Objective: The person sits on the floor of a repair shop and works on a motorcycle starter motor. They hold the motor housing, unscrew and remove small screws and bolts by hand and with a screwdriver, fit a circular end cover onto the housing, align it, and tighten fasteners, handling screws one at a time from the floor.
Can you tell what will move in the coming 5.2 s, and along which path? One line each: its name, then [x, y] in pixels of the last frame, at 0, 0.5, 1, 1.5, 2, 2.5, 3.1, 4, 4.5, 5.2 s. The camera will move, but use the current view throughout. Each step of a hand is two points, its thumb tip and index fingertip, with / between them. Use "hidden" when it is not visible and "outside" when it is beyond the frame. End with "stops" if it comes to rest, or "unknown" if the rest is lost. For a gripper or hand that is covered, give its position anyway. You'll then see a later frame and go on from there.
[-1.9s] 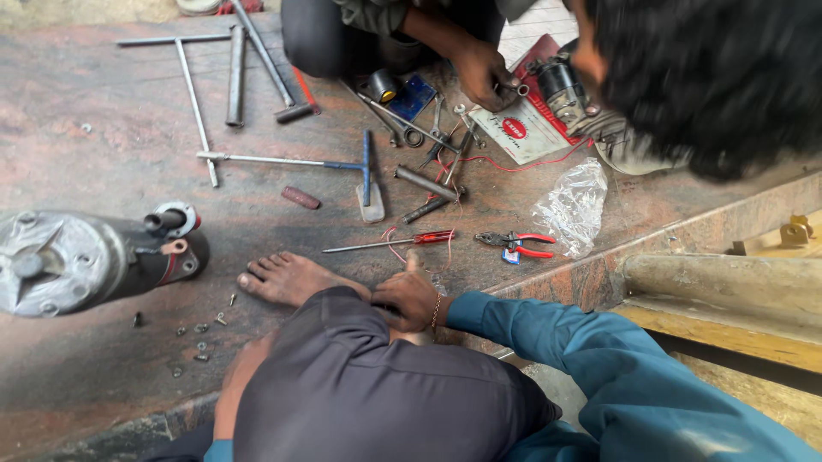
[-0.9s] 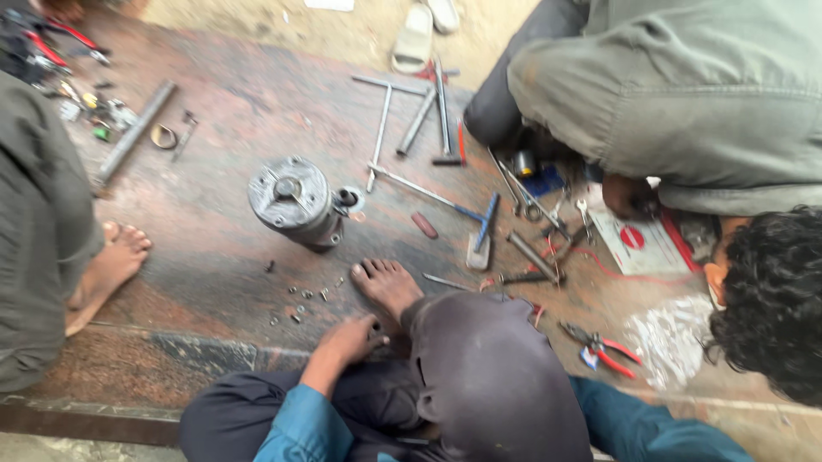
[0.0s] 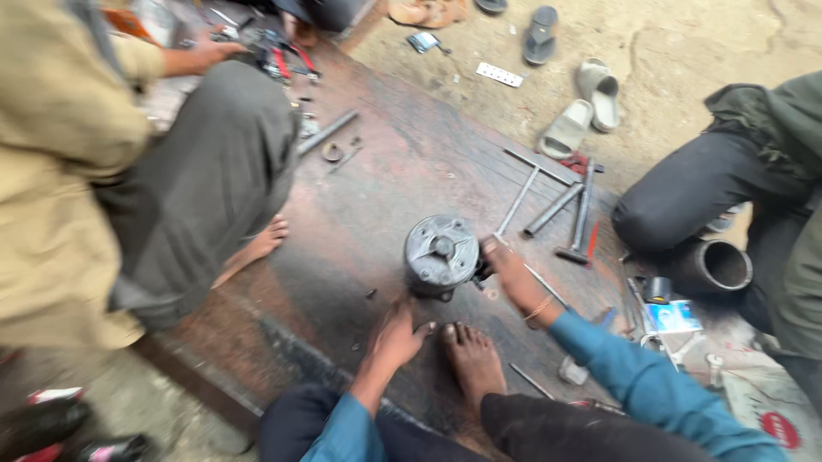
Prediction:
starter motor with round silver end cover: [442, 258] [441, 256] [439, 265] [434, 288] [425, 297] [420, 300] [457, 269] [437, 282] [468, 264] [456, 281]
left hand: [433, 327]/[405, 293] [455, 320]/[404, 280] [459, 318]/[399, 275] [429, 327]/[416, 286] [423, 328]/[417, 308] [419, 334]/[415, 316] [461, 315]/[415, 265] [481, 310]/[418, 251] [477, 319]/[422, 263] [440, 337]/[404, 274]
right hand: [476, 279]/[474, 265] [481, 251]/[470, 243] [488, 262]/[465, 274] [485, 313]/[458, 305] [473, 343]/[466, 319] [481, 367]/[468, 379] [484, 348]/[479, 361] [482, 333]/[478, 345] [483, 338]/[480, 353] [488, 351]/[480, 366]

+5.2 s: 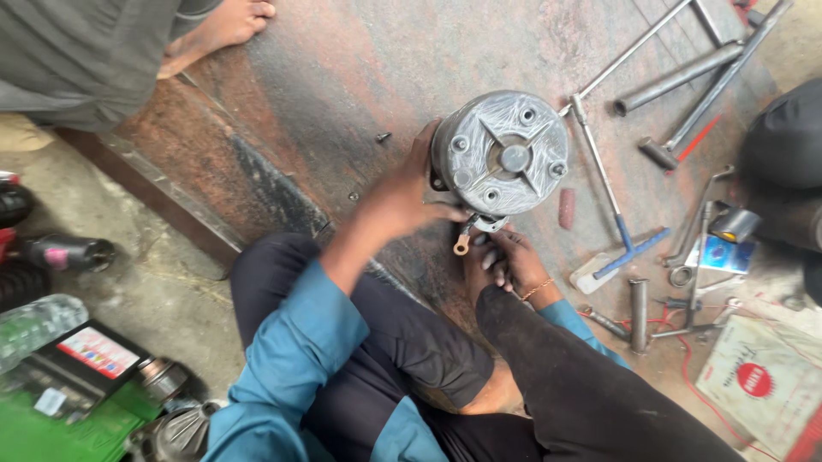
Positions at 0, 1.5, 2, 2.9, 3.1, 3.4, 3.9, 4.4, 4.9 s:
left hand: [453, 214]/[430, 122] [372, 141]/[374, 137] [382, 150]/[379, 139] [384, 153]/[386, 147] [387, 153]/[385, 148] [387, 153]/[383, 149] [379, 158]/[374, 150] [355, 145]/[356, 149] [356, 184]/[351, 185]
right hand: [498, 231]/[483, 242] [429, 223]/[416, 204] [425, 219]/[421, 205] [423, 216]/[419, 203] [423, 216]/[420, 203] [426, 211]/[424, 199] [403, 230]/[384, 212] [403, 264]/[398, 247] [410, 255]/[405, 243]

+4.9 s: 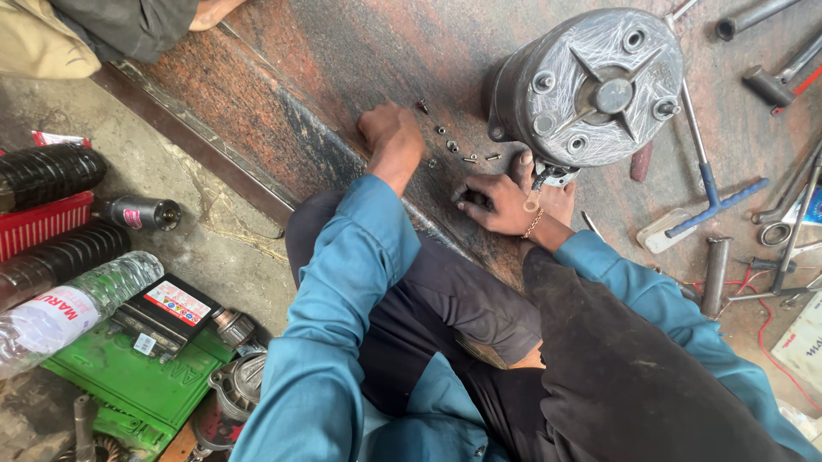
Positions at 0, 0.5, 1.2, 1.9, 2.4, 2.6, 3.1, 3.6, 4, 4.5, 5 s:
red-handled screwdriver: [595, 230] [595, 230] [595, 230] [595, 230] [595, 230] [595, 230] [595, 230] [595, 230] [595, 230] [628, 257] [735, 188]
small metal screw: hidden [459, 185] [463, 184] [552, 85] [545, 85] stops
left hand: [407, 134]/[400, 135] [445, 187]/[439, 187] [455, 183]/[449, 184] [548, 94]/[563, 60] [546, 107]/[533, 71] [531, 187]/[525, 16] [529, 181]/[540, 31] [531, 177]/[569, 19] [527, 184]/[553, 27] [529, 182]/[559, 19] [535, 184]/[565, 16]
right hand: [465, 208]/[459, 196] [471, 188]/[467, 181] [472, 185]/[469, 178] [507, 212]/[504, 194] [543, 198]/[538, 185] [519, 212]/[517, 193] [507, 219]/[507, 187] [503, 215]/[503, 187] [592, 205]/[605, 195] [606, 242]/[615, 231] [675, 179]/[676, 147]

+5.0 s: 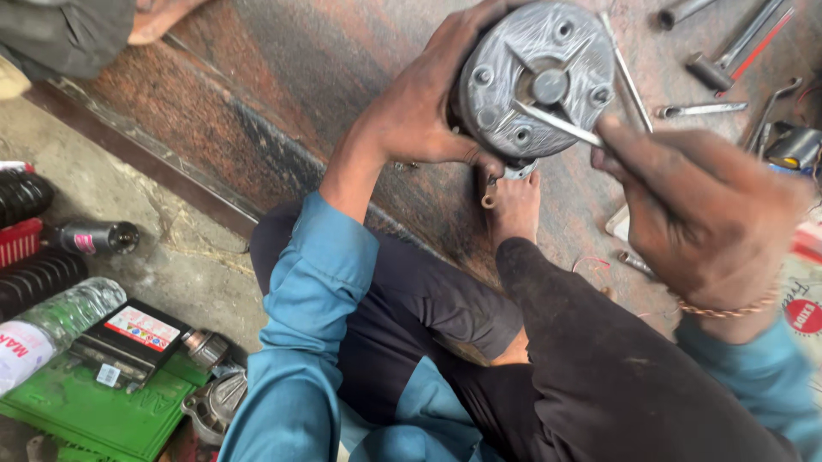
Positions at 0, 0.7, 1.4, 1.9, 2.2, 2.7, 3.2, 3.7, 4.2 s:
starter motor with round silver end cover: [536, 83] [545, 80] [552, 72] [556, 69] [555, 69] [560, 67] [538, 74] [513, 96] [516, 92]
red-handled screwdriver: [655, 167] [551, 193] [441, 352] [477, 364] [502, 293] [366, 374] [402, 415] outside outside
left hand: [492, 179]/[499, 11] [504, 171]/[503, 5] [515, 166]/outside [518, 163]/outside [521, 164]/outside [520, 161]/outside [509, 149]/outside [466, 103]/[466, 68] [468, 102]/[466, 76]
right hand: [617, 164]/[612, 132] [592, 198]/[540, 127] [566, 170]/[548, 140] [567, 181]/[522, 152] [577, 163]/[540, 131] [552, 154]/[539, 130] [575, 173]/[556, 137] [574, 180]/[549, 141] [586, 160]/[556, 137]

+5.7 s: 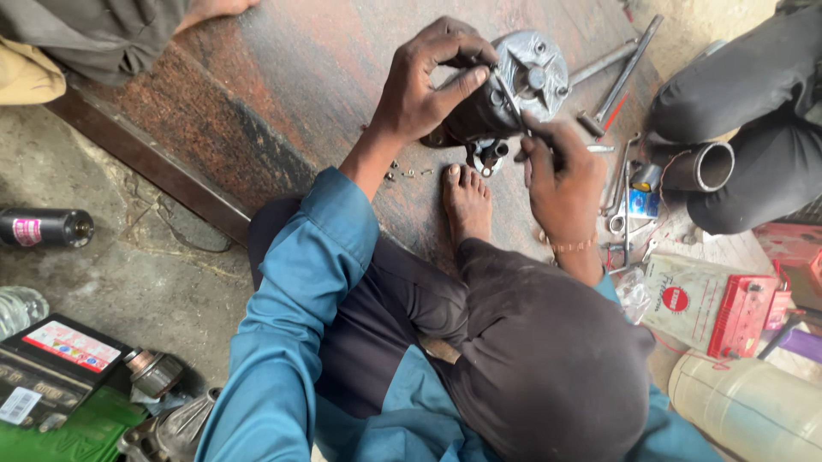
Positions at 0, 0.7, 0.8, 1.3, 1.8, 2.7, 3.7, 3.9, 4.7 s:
red-handled screwdriver: [550, 164] [552, 213] [532, 212] [529, 198] [535, 189] [539, 176] stops
small metal screw: [493, 69] [488, 62] [487, 61] [484, 55] [496, 64] hidden hidden hidden [492, 64]
left hand: [485, 75]/[491, 60] [489, 76]/[492, 50] [491, 72]/[494, 51] [502, 67]/[479, 47] [492, 74]/[496, 51] [502, 76]/[492, 53] [504, 72]/[491, 51] [515, 54]/[487, 48] [471, 214]/[469, 217]
right hand: [536, 140]/[527, 117] [531, 203]/[534, 197] [512, 204]/[511, 192] [494, 203]/[495, 188] [496, 203]/[499, 189] [429, 187]/[418, 170] [433, 240]/[424, 239] [442, 248]/[432, 244] [486, 233]/[481, 228]

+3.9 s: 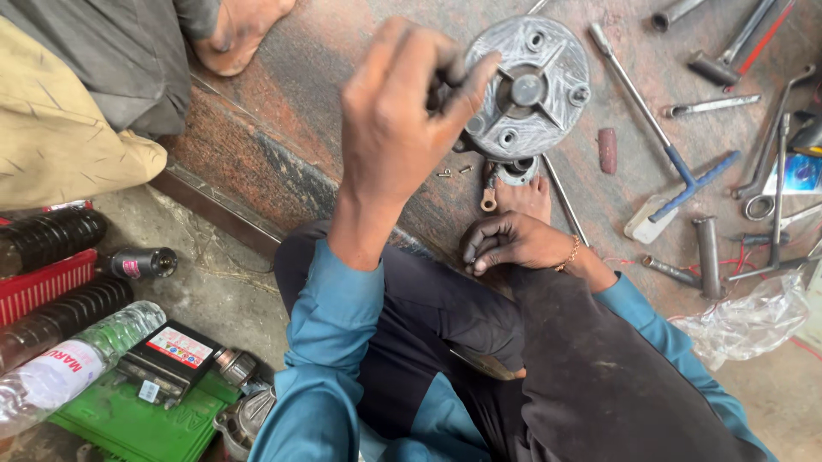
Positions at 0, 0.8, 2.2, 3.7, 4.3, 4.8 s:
small screw with washer: hidden [518, 248] [524, 218] [579, 63] hidden hidden
left hand: [498, 64]/[452, 67] [508, 232]/[508, 232] [508, 210]/[514, 213] [397, 124]/[392, 105] [413, 101]/[401, 99] [424, 120]/[406, 102]
right hand: [479, 267]/[468, 261] [530, 251]/[525, 244] [526, 232]/[526, 210] [620, 73]/[617, 52] [558, 44]/[556, 18] [534, 44]/[592, 17]

